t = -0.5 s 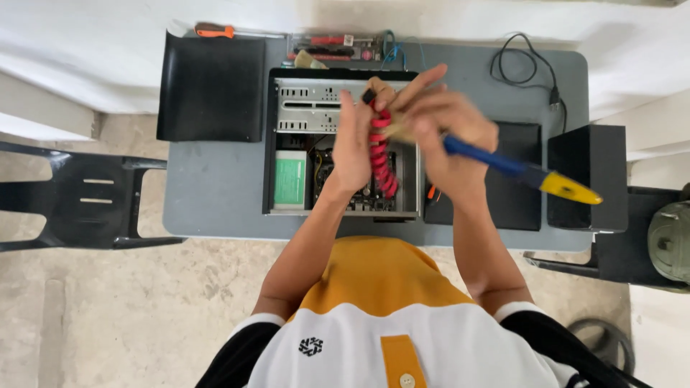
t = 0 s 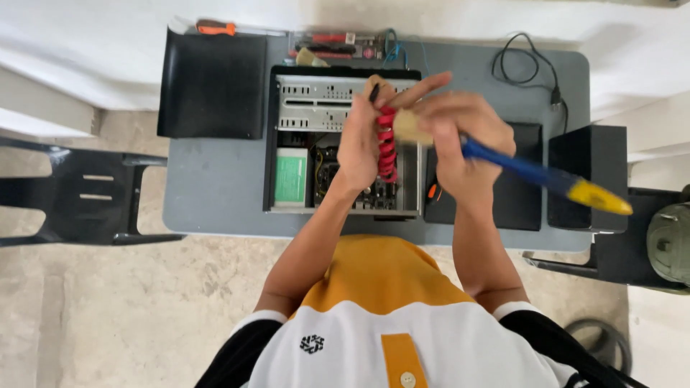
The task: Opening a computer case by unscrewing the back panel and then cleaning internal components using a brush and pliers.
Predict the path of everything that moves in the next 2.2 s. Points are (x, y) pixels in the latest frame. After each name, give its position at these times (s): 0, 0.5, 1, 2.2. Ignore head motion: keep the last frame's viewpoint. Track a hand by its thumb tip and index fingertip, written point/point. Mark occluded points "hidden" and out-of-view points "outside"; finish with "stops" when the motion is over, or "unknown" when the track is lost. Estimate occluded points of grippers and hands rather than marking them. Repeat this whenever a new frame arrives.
red coiled SATA cable: (386, 140) (374, 140) (380, 102) (376, 107)
paintbrush with blue and yellow handle: (507, 163) (537, 153) (443, 132) (470, 150)
left hand: (352, 98)/(385, 117) (329, 81)/(366, 99) (374, 81)/(397, 77) (399, 112)/(411, 115)
right hand: (424, 132)/(413, 142) (459, 133)/(438, 156) (397, 139)/(393, 129) (422, 132)/(419, 139)

